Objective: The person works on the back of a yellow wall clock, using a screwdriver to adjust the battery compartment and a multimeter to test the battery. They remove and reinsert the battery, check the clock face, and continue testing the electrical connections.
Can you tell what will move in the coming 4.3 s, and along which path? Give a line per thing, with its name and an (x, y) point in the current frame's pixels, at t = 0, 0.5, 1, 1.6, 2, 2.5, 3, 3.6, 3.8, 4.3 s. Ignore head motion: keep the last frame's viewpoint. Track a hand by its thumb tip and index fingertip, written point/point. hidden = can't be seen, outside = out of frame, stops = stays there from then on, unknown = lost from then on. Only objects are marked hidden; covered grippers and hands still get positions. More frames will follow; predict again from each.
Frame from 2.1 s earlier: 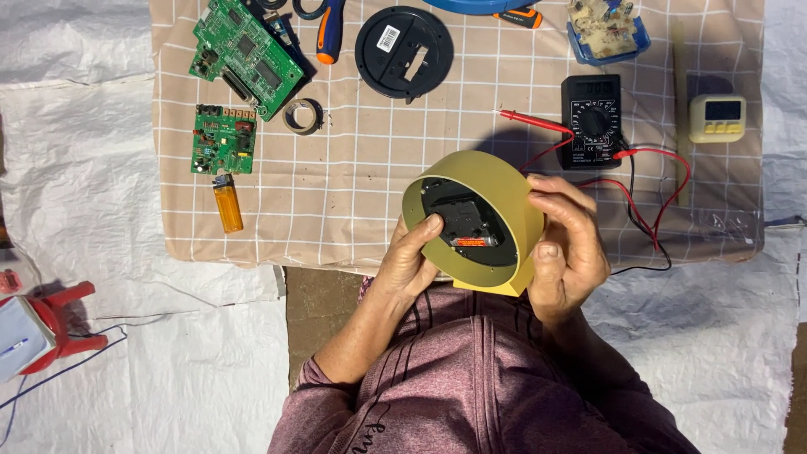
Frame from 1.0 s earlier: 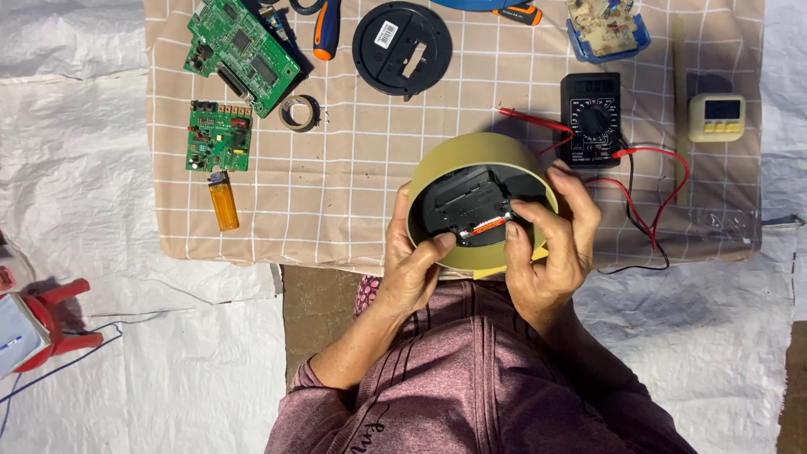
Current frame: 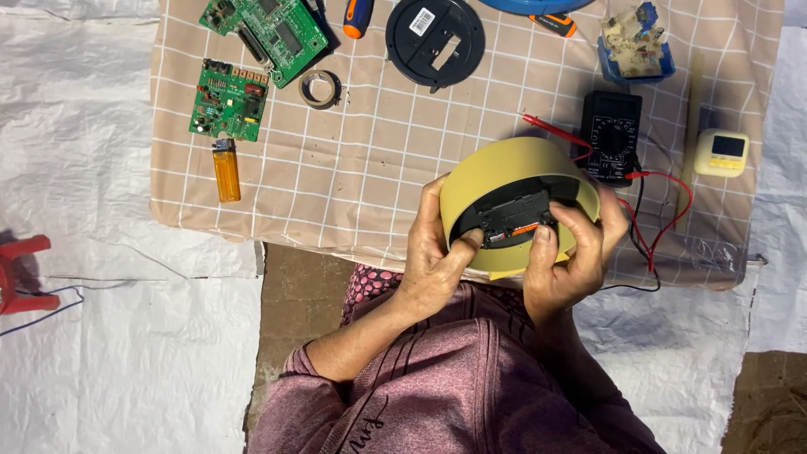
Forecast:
round yellow clock: (518, 208) (520, 210) (505, 218) (507, 227) (508, 231) (512, 225) (509, 224) (498, 225) stops
left hand: (477, 237)/(466, 173) (494, 245)/(470, 181) (481, 237)/(462, 190) (478, 246)/(464, 199) (479, 248)/(466, 199) (490, 244)/(473, 196) (486, 236)/(472, 191) (460, 227)/(452, 196) (457, 225)/(449, 202) (456, 220)/(450, 204)
right hand: (541, 223)/(550, 207) (546, 222)/(550, 209) (530, 234)/(531, 225) (526, 254)/(533, 235) (521, 253)/(532, 241) (526, 231)/(519, 224) (531, 248)/(529, 236) (547, 269)/(571, 242) (544, 274)/(575, 243) (541, 273)/(570, 237)

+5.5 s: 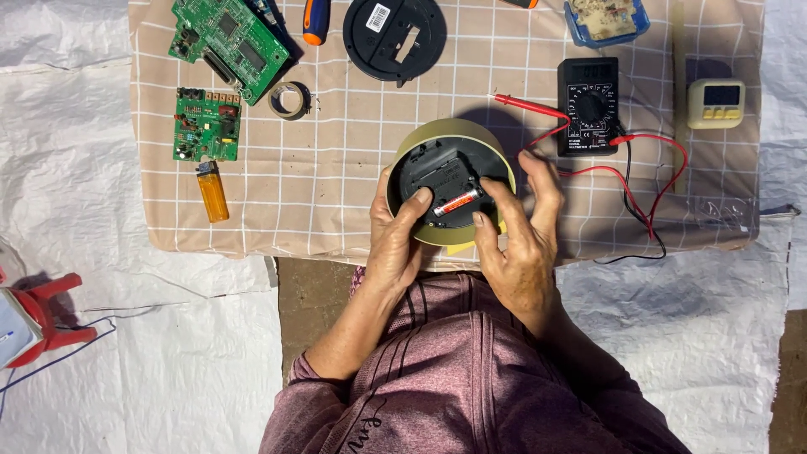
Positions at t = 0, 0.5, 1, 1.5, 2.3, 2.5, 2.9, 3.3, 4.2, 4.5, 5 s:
round yellow clock: (451, 184) (458, 186) (441, 170) (441, 161) (457, 142) (457, 140) (457, 146) (464, 149) (473, 143) (474, 144) (467, 142)
left hand: (430, 187)/(412, 168) (436, 190)/(418, 165) (421, 167)/(407, 150) (420, 155)/(402, 131) (442, 164)/(408, 95) (439, 160)/(411, 94) (449, 161)/(415, 104) (444, 159)/(416, 110) (442, 149)/(419, 104) stops
right hand: (477, 208)/(479, 179) (480, 203)/(484, 183) (484, 179)/(493, 139) (483, 169)/(489, 134) (491, 163)/(500, 123) (490, 162)/(502, 119) (486, 172)/(499, 131) (499, 181)/(514, 143) (584, 128)/(594, 111) (578, 87)/(582, 67) (555, 149)/(546, 154)

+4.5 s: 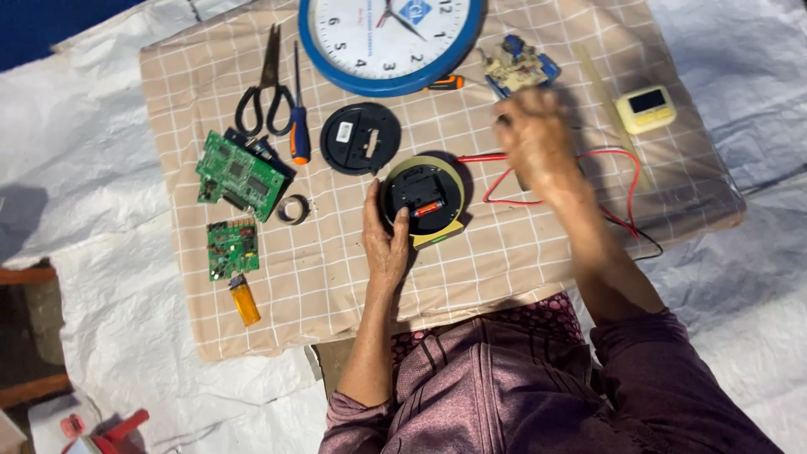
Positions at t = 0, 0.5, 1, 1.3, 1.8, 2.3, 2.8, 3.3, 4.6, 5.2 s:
blue and orange screwdriver: (299, 116) (299, 116) (299, 116) (299, 116) (284, 109) (204, 88) (348, 176) (492, 166) (455, 225) (343, 268)
left hand: (405, 210)/(377, 181) (403, 210)/(374, 182) (326, 165)/(308, 149) (290, 149)/(282, 144) (289, 146)/(263, 142) (196, 98)/(179, 117) (357, 170)/(327, 137) (456, 214)/(425, 143) (391, 242)/(404, 228) (326, 260)/(349, 242)
right hand: (500, 129)/(495, 114) (488, 183)/(484, 189) (467, 218)/(461, 221) (466, 220)/(460, 219) (466, 217)/(459, 219) (470, 218)/(466, 214) (474, 202)/(474, 166) (465, 180)/(469, 160) (438, 231)/(445, 211) (382, 285)/(350, 254)

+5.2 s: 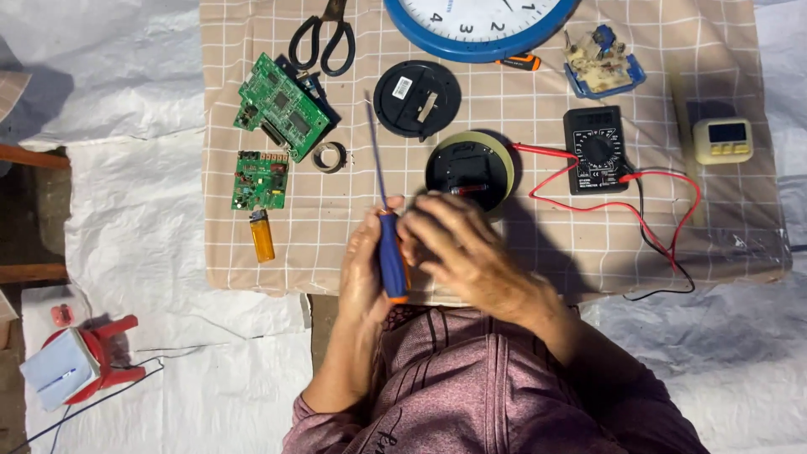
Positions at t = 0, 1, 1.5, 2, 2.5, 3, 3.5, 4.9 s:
blue and orange screwdriver: (388, 227) (371, 74) (365, 78) (363, 82) (370, 109) stops
round black clock back cover: (416, 98) (416, 98) (416, 98) (416, 98) (416, 98) (416, 98) (416, 98) (367, 66)
left hand: (371, 215)/(397, 202) (348, 96)/(343, 83) (352, 102)/(348, 80) (365, 103)/(357, 87) (301, 210)/(300, 197) (411, 229)/(405, 213) (402, 227)/(398, 215) (327, 95)/(323, 81)
right hand: (421, 255)/(404, 215) (560, 232)/(550, 221) (553, 235)/(551, 226) (560, 237)/(554, 225) (558, 231)/(546, 224) (557, 234)/(544, 226) (554, 238)/(541, 230) (551, 237)/(537, 229)

